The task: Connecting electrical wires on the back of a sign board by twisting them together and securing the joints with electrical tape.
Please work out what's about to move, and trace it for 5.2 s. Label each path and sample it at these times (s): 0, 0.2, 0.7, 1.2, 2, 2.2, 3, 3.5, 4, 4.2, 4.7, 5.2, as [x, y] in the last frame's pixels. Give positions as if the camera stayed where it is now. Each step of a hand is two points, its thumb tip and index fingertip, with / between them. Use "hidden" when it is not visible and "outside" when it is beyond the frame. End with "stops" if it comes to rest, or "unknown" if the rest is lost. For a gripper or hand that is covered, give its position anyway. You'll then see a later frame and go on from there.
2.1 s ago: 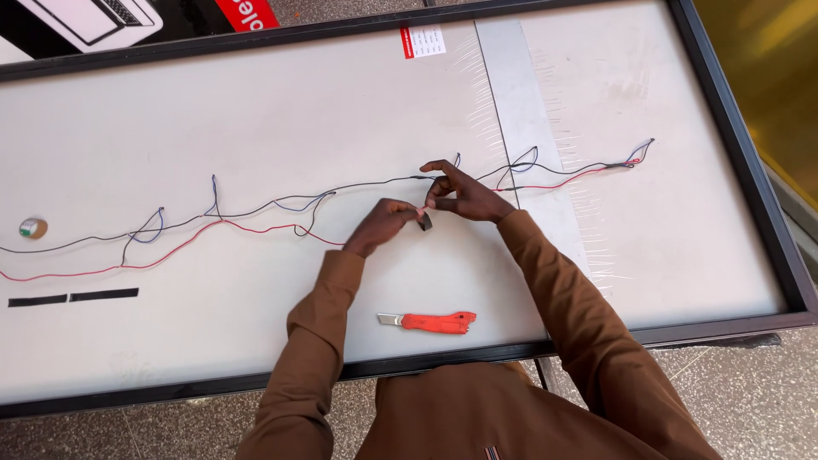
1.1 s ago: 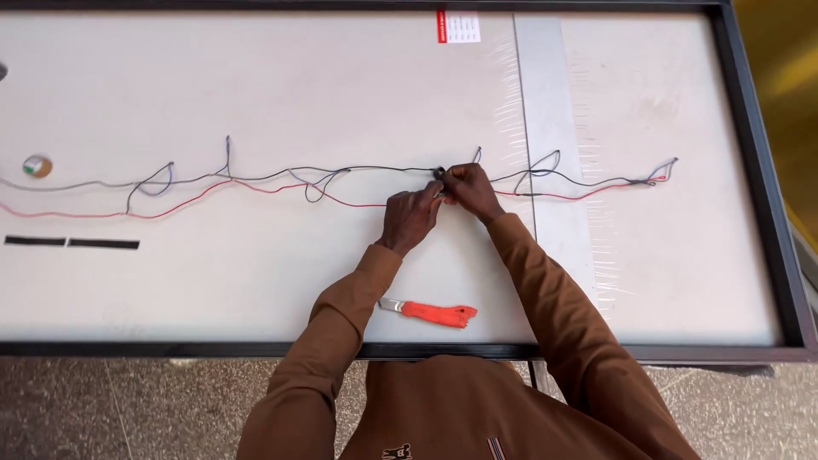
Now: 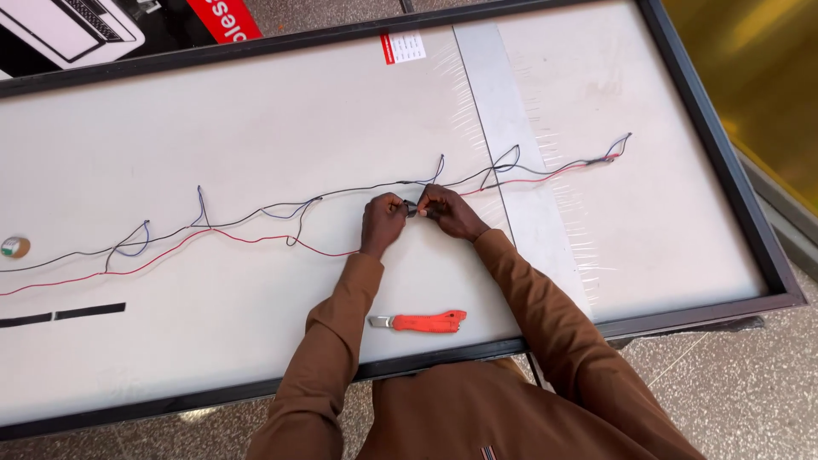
red and black wires: [340, 253] [330, 250] [334, 241] [338, 243] [333, 227] [334, 228] [330, 249] [334, 228] [329, 247] [328, 234] [331, 247] [336, 247]
left hand: [404, 206]/[404, 212] [401, 202]/[402, 218] [396, 225]/[408, 205] [405, 203]/[406, 211] [389, 213]/[398, 192] [405, 209]/[412, 200] [397, 219]/[398, 231] [402, 217]/[410, 216] [407, 217]/[399, 224] [403, 213]/[397, 207] [405, 230]/[409, 230] [401, 212]/[402, 220]

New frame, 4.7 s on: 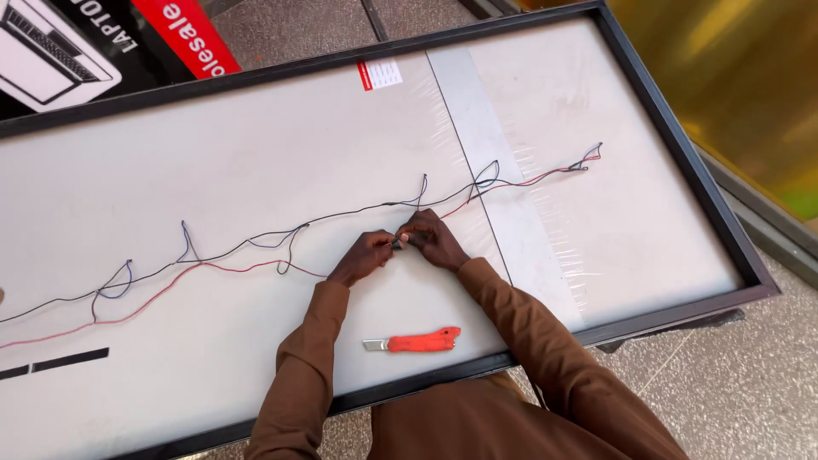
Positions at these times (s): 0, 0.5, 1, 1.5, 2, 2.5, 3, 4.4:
black electrical tape strip: [396, 241] [393, 233] [391, 225] [395, 236] [405, 235] [404, 236] [402, 235] [411, 242]
left hand: [394, 252]/[398, 252] [389, 234]/[390, 242] [394, 237]/[392, 233] [389, 234]/[394, 239] [397, 241]/[401, 227] [397, 238]/[401, 247] [392, 236]/[399, 240] [405, 242]/[405, 245]

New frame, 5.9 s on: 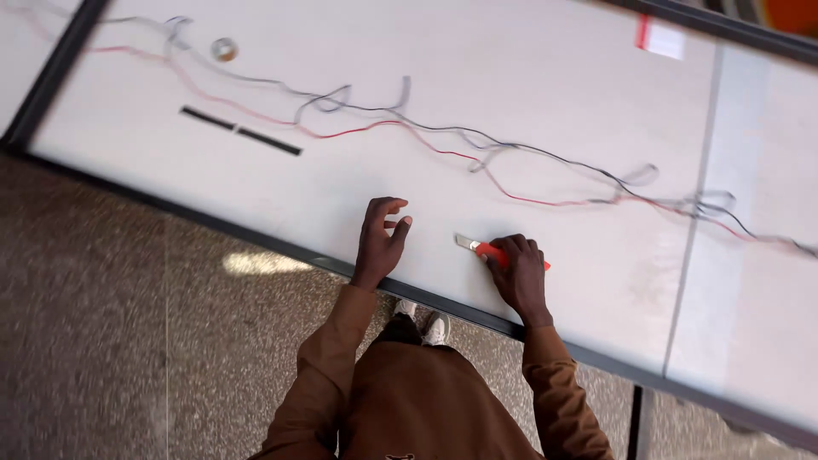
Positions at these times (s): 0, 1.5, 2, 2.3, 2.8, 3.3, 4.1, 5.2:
orange utility knife: [498, 254] [365, 204] [351, 199] stops
black electrical tape strip: [270, 141] [260, 138] [194, 101] [238, 139] [358, 205] [461, 253] [527, 246] [479, 210]
left hand: [408, 218]/[406, 203] [296, 152]/[294, 156] [201, 102]/[203, 110] [240, 135]/[240, 143] [353, 188]/[357, 195] [453, 234]/[457, 243] [471, 171]/[480, 152] [472, 164]/[476, 160]
right hand: [481, 256]/[492, 249] [339, 190]/[339, 185] [307, 176]/[308, 167] [254, 151]/[259, 124] [353, 201]/[356, 193] [458, 247]/[456, 247] [531, 235]/[527, 236] [482, 196]/[480, 197]

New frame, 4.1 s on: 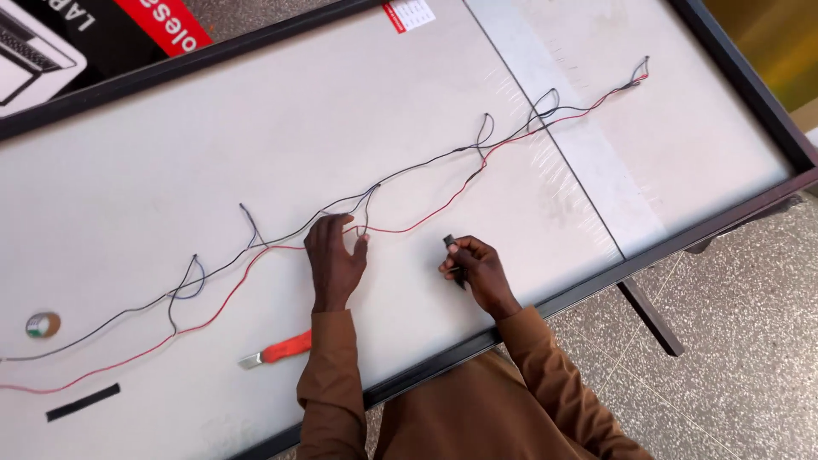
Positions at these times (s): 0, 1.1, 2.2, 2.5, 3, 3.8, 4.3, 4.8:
black electrical tape strip: [454, 259] [394, 262] [375, 250] [375, 254] [376, 253] [374, 238] [373, 251] [360, 237]
left hand: [360, 240]/[353, 222] [356, 231]/[356, 226] [356, 232]/[359, 217] [354, 230]/[363, 221] [356, 231]/[364, 225] [355, 234]/[367, 226] [349, 229]/[361, 224] [345, 227]/[356, 225]
right hand: [449, 247]/[447, 250] [386, 250]/[385, 250] [369, 229]/[369, 223] [367, 231]/[364, 225] [368, 232]/[364, 225] [374, 251]/[373, 246] [415, 248]/[416, 240] [361, 246]/[358, 244]

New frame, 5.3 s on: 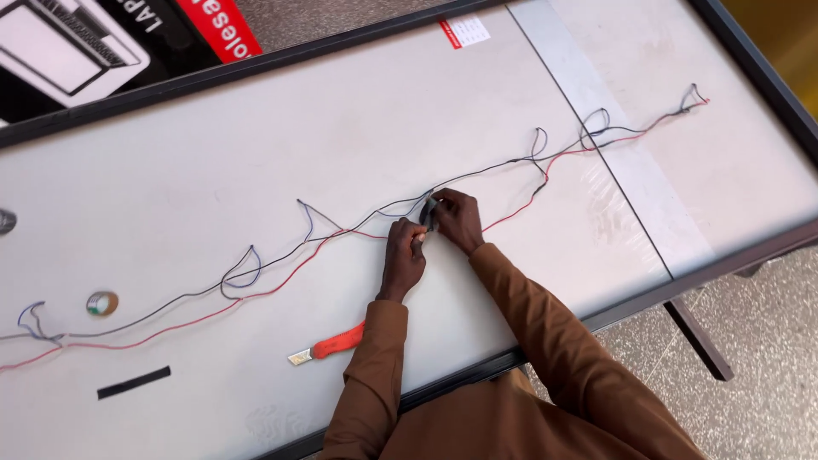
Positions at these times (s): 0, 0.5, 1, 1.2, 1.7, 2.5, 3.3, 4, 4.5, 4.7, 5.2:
black electrical tape strip: [429, 213] [429, 214] [441, 214] [443, 219] [436, 232] [419, 243] [434, 213] [445, 210] [434, 240] [428, 249] [427, 259]
left hand: [421, 234]/[426, 233] [423, 238]/[432, 232] [422, 237]/[431, 235] [423, 241]/[431, 240] [419, 242]/[422, 243] [414, 230]/[424, 225] [425, 233]/[428, 227] [434, 234]/[438, 232] [431, 250]/[427, 254] [418, 240]/[413, 253] [420, 239]/[429, 244]
right hand: [437, 204]/[430, 200] [434, 204]/[431, 211] [445, 208]/[437, 219] [452, 199]/[445, 203] [436, 245]/[438, 203] [419, 246]/[415, 244] [437, 206]/[434, 210] [446, 200]/[440, 207] [445, 236]/[445, 199] [449, 256]/[433, 225] [432, 246]/[425, 240]

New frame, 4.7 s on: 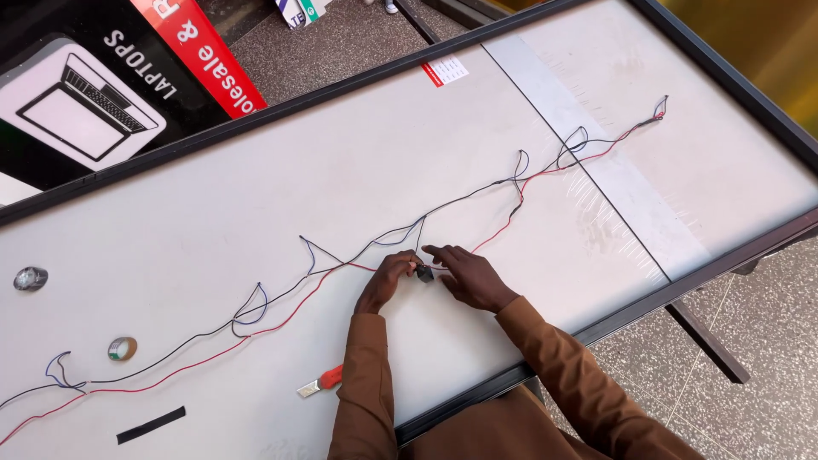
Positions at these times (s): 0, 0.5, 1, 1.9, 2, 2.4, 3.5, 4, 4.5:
black electrical tape strip: [424, 272] [424, 282] [435, 246] [426, 275] [425, 274] [422, 274] [418, 279] [433, 243] [431, 260]
left hand: [414, 264]/[410, 277] [417, 263]/[426, 268] [428, 263]/[429, 258] [416, 266]/[421, 277] [415, 266]/[418, 275] [417, 261]/[425, 268] [413, 265]/[414, 276] [427, 268]/[424, 260] [423, 261]/[426, 269]
right hand: [445, 277]/[427, 249] [427, 268]/[419, 263] [439, 241]/[436, 250] [439, 276]/[431, 242] [441, 275]/[427, 253] [428, 262]/[423, 261] [427, 274]/[417, 259] [436, 236]/[436, 239] [442, 269]/[433, 222]

